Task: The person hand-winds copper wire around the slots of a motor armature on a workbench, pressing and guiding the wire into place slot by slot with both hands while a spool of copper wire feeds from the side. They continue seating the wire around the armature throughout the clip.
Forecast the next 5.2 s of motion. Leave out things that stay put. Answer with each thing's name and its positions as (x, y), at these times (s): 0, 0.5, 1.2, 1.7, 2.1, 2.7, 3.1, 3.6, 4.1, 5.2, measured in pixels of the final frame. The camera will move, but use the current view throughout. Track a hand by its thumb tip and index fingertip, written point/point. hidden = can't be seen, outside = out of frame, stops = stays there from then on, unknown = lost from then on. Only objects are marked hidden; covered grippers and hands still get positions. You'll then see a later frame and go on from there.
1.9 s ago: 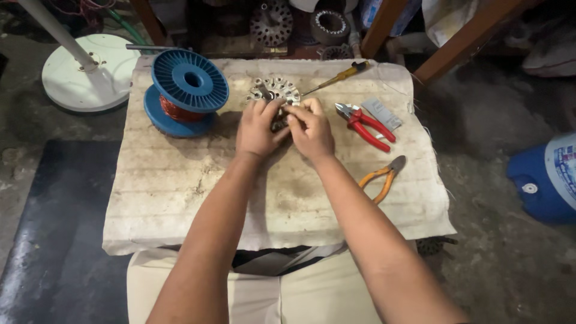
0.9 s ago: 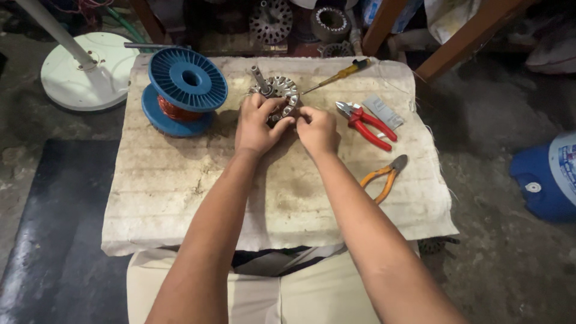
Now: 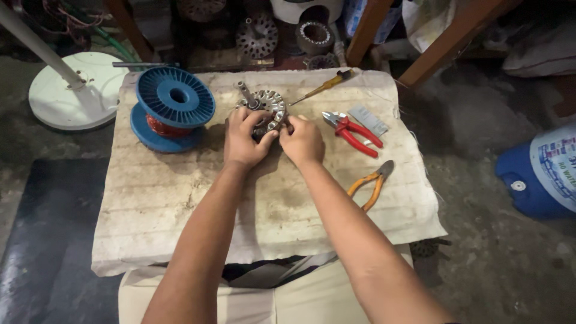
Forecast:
left hand: (276, 134)/(268, 116) (278, 135)/(271, 118) (274, 136)/(270, 122) (272, 137)/(269, 124) (272, 137)/(268, 124) (254, 150)/(257, 132) (216, 170)/(214, 171) (284, 142)/(289, 150) (289, 183)/(280, 169) (344, 207)/(334, 191)
right hand: (283, 127)/(287, 125) (282, 129)/(285, 132) (284, 128)/(286, 133) (287, 123)/(286, 124) (278, 123)/(280, 123) (273, 130)/(274, 119) (274, 133)/(273, 121) (275, 134)/(275, 121) (282, 117)/(285, 110) (292, 116)/(294, 108)

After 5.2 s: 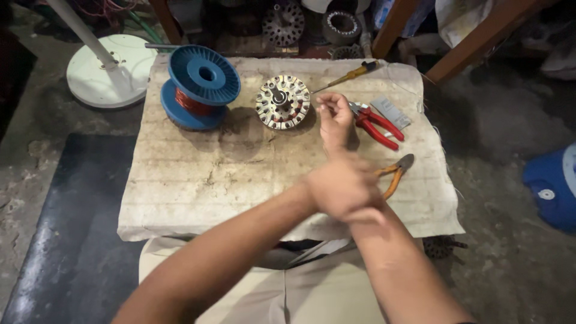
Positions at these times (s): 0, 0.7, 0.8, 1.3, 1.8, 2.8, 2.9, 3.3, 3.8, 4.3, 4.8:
thin copper wire strand: (318, 101) (313, 110) (314, 109) (319, 101) (316, 97) (308, 112) (311, 111) (309, 103) (312, 102) (315, 102) (301, 108)
left hand: (379, 223)/(366, 199) (288, 127)/(271, 106) (291, 133)/(278, 113) (291, 135)/(280, 111) (296, 128)/(295, 106) (292, 130)/(304, 107) (309, 117)/(315, 99) (293, 118)/(293, 90) (289, 122)/(286, 99) (295, 126)/(294, 105) (298, 131)/(297, 100)
right hand: (318, 98)/(321, 88) (318, 97)/(310, 105) (319, 96)/(311, 103) (323, 94)/(312, 106) (320, 100)/(316, 91) (307, 117)/(311, 106) (309, 112)/(309, 107) (309, 104)/(313, 97) (313, 99)/(310, 101) (316, 98)/(312, 103) (302, 112)/(301, 104)

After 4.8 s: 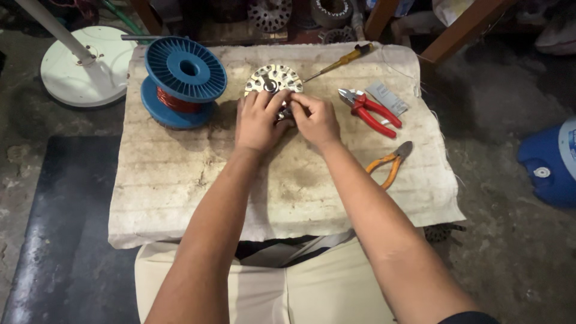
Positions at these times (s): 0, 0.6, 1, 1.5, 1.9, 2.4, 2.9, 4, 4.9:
thin copper wire strand: (292, 99) (298, 108) (301, 99) (304, 93) (304, 95) (304, 93) (307, 92) (312, 95) (299, 105)
left hand: (290, 122)/(287, 91) (291, 116)/(287, 87) (292, 116)/(282, 90) (289, 117)/(285, 93) (287, 123)/(285, 98) (288, 119)/(283, 95) (287, 120)/(284, 95) (290, 123)/(292, 102) (290, 121)/(288, 95)
right hand: (293, 103)/(291, 94) (299, 107)/(300, 108) (305, 101)/(303, 99) (303, 87)/(301, 93) (303, 90)/(302, 95) (303, 96)/(303, 94) (306, 90)/(308, 98) (315, 96)/(310, 95) (300, 108)/(301, 104)

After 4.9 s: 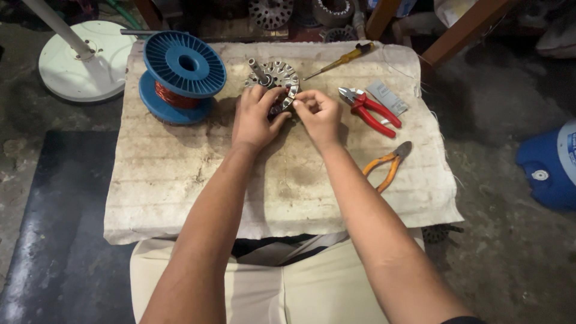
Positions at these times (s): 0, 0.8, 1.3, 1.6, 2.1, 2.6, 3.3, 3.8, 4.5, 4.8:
thin copper wire strand: (295, 100) (302, 85) (298, 97) (298, 98) (306, 87) (300, 92) (303, 83) (303, 82) (301, 83) (292, 87)
right hand: (295, 102)/(297, 99) (304, 96)/(303, 88) (300, 101)/(297, 92) (297, 103)/(302, 105) (312, 83)/(304, 91) (301, 97)/(300, 94) (305, 87)/(304, 79) (309, 86)/(305, 80) (308, 86)/(303, 77) (298, 91)/(293, 82)

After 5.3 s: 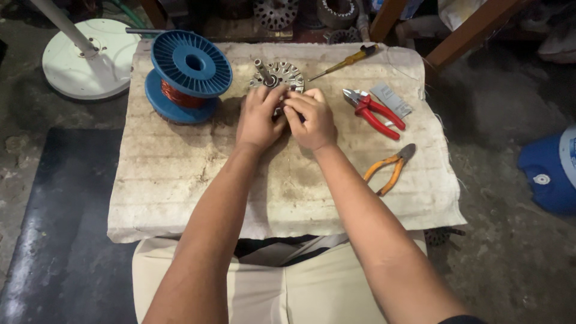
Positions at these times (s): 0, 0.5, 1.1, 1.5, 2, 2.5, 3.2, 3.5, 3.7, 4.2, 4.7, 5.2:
thin copper wire strand: (287, 100) (297, 102) (305, 101) (302, 104) (301, 104) (300, 105) (309, 88) (309, 94) (309, 93) (304, 96) (300, 85) (298, 102)
left hand: (284, 116)/(287, 83) (287, 119)/(295, 94) (278, 121)/(296, 98) (290, 123)/(291, 97) (291, 114)/(285, 91) (287, 116)/(284, 93) (283, 121)/(289, 93) (285, 123)/(291, 98) (288, 124)/(292, 98) (287, 126)/(295, 102) (290, 125)/(294, 99) (290, 121)/(294, 91)
right hand: (286, 107)/(285, 101) (298, 102)/(295, 107) (304, 101)/(303, 106) (302, 104)/(304, 109) (303, 102)/(307, 109) (300, 106)/(306, 109) (310, 91)/(312, 102) (308, 92)/(308, 97) (309, 91)/(309, 96) (303, 93)/(302, 94) (304, 83)/(298, 87) (301, 105)/(299, 98)

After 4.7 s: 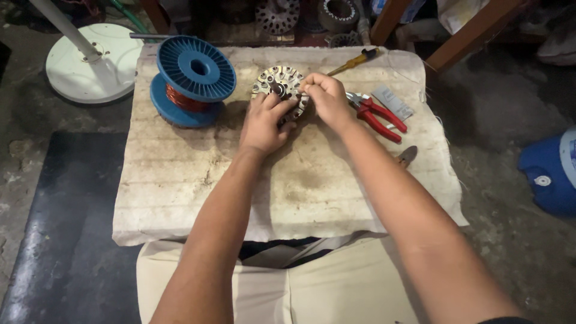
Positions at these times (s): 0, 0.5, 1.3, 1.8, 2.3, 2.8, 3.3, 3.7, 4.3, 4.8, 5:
thin copper wire strand: (302, 87) (301, 104) (305, 107) (306, 109) (307, 103) (316, 89) (311, 96) (293, 101) (306, 105) (304, 113) (306, 100)
left hand: (293, 127)/(297, 101) (292, 123)/(297, 93) (294, 122)/(296, 100) (296, 120)/(291, 96) (290, 122)/(288, 103) (288, 123)/(287, 105) (286, 126)/(287, 107) (284, 123)/(287, 91) (287, 125)/(289, 98) stops
right hand: (306, 85)/(301, 89) (304, 107)/(302, 100) (308, 108)/(311, 106) (307, 109)/(315, 113) (309, 106)/(314, 110) (317, 90)/(322, 98) (316, 96)/(309, 95) (298, 104)/(292, 96) (306, 105)/(310, 104) (302, 114)/(304, 109) (306, 102)/(306, 94)

